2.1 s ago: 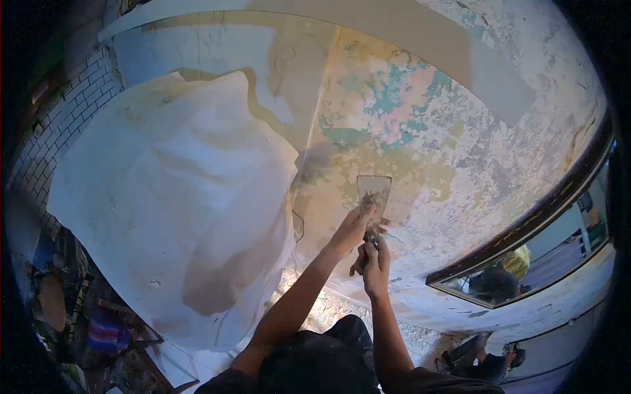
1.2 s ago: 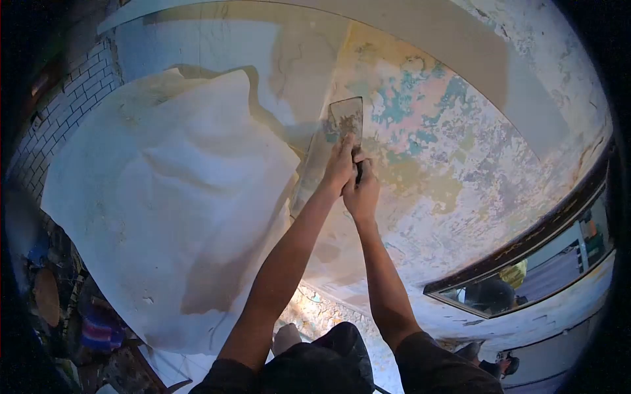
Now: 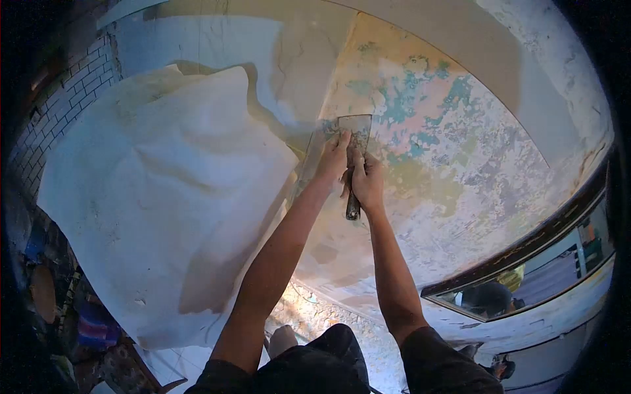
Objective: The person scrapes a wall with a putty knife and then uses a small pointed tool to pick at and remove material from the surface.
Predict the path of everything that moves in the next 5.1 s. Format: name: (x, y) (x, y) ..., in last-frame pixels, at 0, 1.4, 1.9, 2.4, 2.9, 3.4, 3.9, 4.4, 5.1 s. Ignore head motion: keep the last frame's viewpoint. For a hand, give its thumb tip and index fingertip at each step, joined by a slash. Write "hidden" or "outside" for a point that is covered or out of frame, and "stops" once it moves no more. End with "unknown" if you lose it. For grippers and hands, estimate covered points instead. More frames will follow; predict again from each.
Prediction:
putty knife with black handle: (355, 160) (357, 160) (356, 139) (364, 150) (361, 147) (353, 147) (354, 161) (363, 179) (354, 173)
left hand: (347, 133)/(354, 144) (352, 131)/(356, 137) (347, 109)/(352, 122) (354, 119)/(364, 132) (348, 118)/(354, 132) (344, 121)/(353, 132) (345, 129)/(356, 143) (355, 150)/(364, 161) (347, 143)/(355, 153)
right hand: (356, 151)/(347, 160) (360, 150)/(352, 163) (358, 134)/(354, 144) (365, 143)/(362, 159) (362, 140)/(361, 150) (354, 140)/(351, 154) (355, 150)/(355, 155) (365, 172)/(360, 182) (354, 165)/(352, 178)

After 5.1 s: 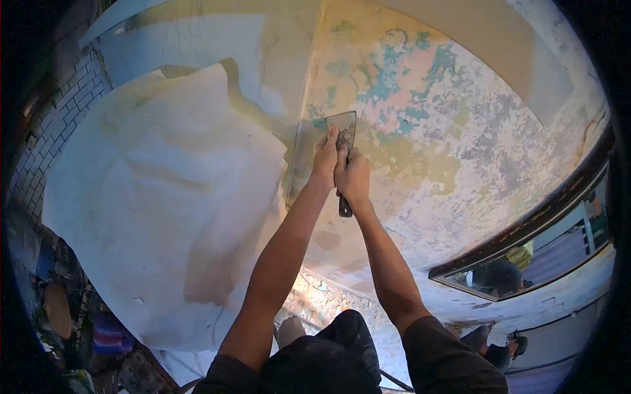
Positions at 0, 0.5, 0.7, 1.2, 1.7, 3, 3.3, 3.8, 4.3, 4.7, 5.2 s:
putty knife with black handle: (343, 156) (345, 152) (344, 142) (345, 151) (342, 146) (341, 274) (330, 282) (325, 255) (330, 190) (322, 189) (325, 192)
left hand: (333, 126)/(343, 135) (334, 123)/(344, 133) (331, 115)/(343, 125) (332, 122)/(343, 131) (331, 116)/(342, 128) (336, 257)/(337, 265) (331, 270)/(332, 282) (310, 237)/(328, 251) (324, 222)/(334, 232) stops
right hand: (342, 148)/(342, 161) (345, 145)/(346, 155) (345, 133)/(349, 141) (345, 146)/(347, 150) (340, 142)/(341, 153) (343, 290)/(348, 289) (335, 301)/(339, 297) (332, 267)/(337, 264) (337, 198)/(344, 198) (328, 196)/(335, 198) (340, 201)/(345, 199)

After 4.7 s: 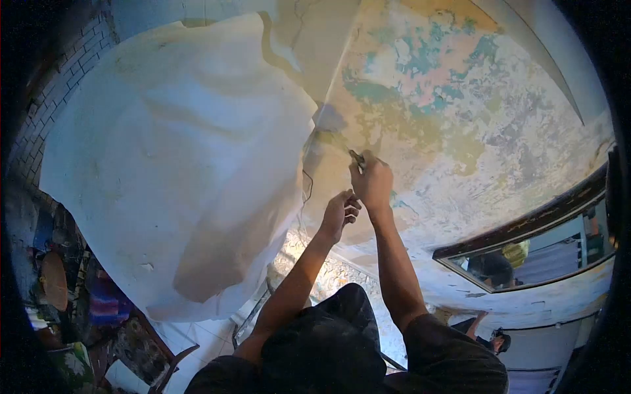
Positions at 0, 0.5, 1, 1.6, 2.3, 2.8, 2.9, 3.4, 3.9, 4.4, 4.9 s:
putty knife with black handle: (351, 153) (354, 156) (346, 167) (335, 164) (334, 169) (334, 163) (337, 163) (339, 172) (373, 152) (364, 138) (355, 139)
left hand: (348, 189)/(355, 199) (344, 189)/(351, 196) (336, 169)/(340, 171) (330, 146)/(338, 153) (329, 147)/(335, 159) (329, 142)/(338, 155) (331, 143)/(342, 154) (330, 156)/(336, 157) (355, 154)/(363, 165) (341, 152)/(351, 164) (344, 154)/(354, 166)
right hand: (356, 161)/(363, 163) (369, 167)/(373, 166) (352, 188)/(351, 186) (333, 186)/(335, 190) (328, 193)/(332, 192) (331, 192)/(335, 193) (330, 191)/(335, 192) (344, 197)/(348, 191) (384, 177)/(386, 165) (369, 164)/(375, 156) (361, 164)/(364, 155)

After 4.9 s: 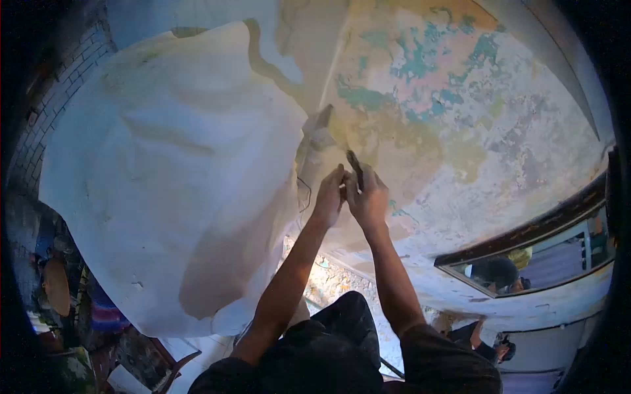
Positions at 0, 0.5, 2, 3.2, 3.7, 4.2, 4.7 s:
putty knife with black handle: (348, 150) (340, 158) (334, 163) (333, 165) (331, 163) (344, 227) (348, 244)
left hand: (338, 165)/(349, 178) (332, 145)/(345, 148) (323, 144)/(335, 156) (322, 150)/(335, 158) (327, 156)/(335, 164) (333, 204)/(338, 204) (350, 224)/(351, 224)
right hand: (355, 176)/(358, 167) (352, 189)/(356, 178) (341, 197)/(344, 188) (343, 197)/(348, 189) (337, 189)/(343, 185) (350, 253)/(355, 249) (347, 271)/(353, 263)

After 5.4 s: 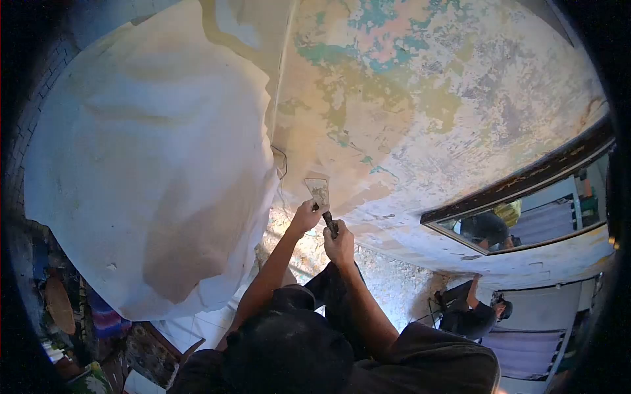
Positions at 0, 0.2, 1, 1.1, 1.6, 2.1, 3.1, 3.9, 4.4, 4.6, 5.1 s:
putty knife with black handle: (324, 209) (331, 209) (323, 205) (323, 204) (377, 183) (384, 168) (381, 161) (377, 165) stops
left hand: (327, 206)/(323, 208) (335, 210)/(330, 212) (323, 204)/(321, 210) (324, 204)/(322, 209) (332, 207)/(334, 210) (333, 208)/(334, 211) (337, 210)/(339, 212) stops
right hand: (328, 229)/(333, 226) (334, 231)/(340, 225) (327, 225)/(331, 212) (326, 224)/(330, 213) (385, 193)/(384, 198) (397, 177)/(398, 188) (398, 172)/(401, 184) (389, 173)/(392, 181) (393, 170)/(397, 178) (390, 172)/(394, 180) (389, 177)/(391, 182)

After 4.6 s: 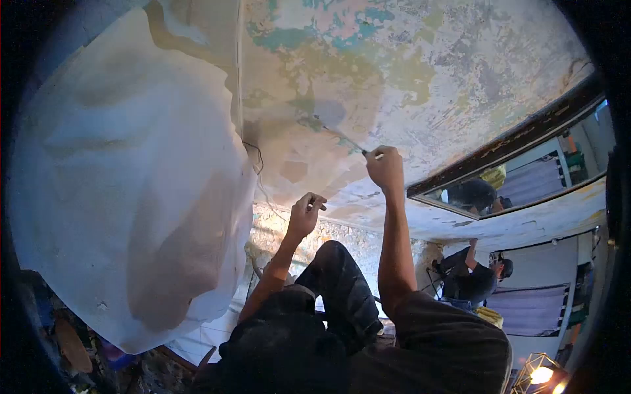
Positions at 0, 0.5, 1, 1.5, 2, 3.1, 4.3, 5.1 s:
putty knife with black handle: (355, 145) (355, 147) (361, 145) (356, 153) (360, 152) (362, 154) (385, 156) (379, 154)
left hand: (321, 198)/(323, 201) (321, 198)/(323, 201) (327, 199)/(330, 201) (332, 201)/(334, 205) (333, 203)/(335, 205) (335, 202)/(336, 204) stops
right hand: (368, 152)/(374, 159) (367, 157)/(370, 162) (372, 153)/(377, 158) (365, 159)/(371, 168) (370, 155)/(377, 161) (376, 161)/(379, 167) (396, 163)/(404, 163) (386, 162)/(394, 165)

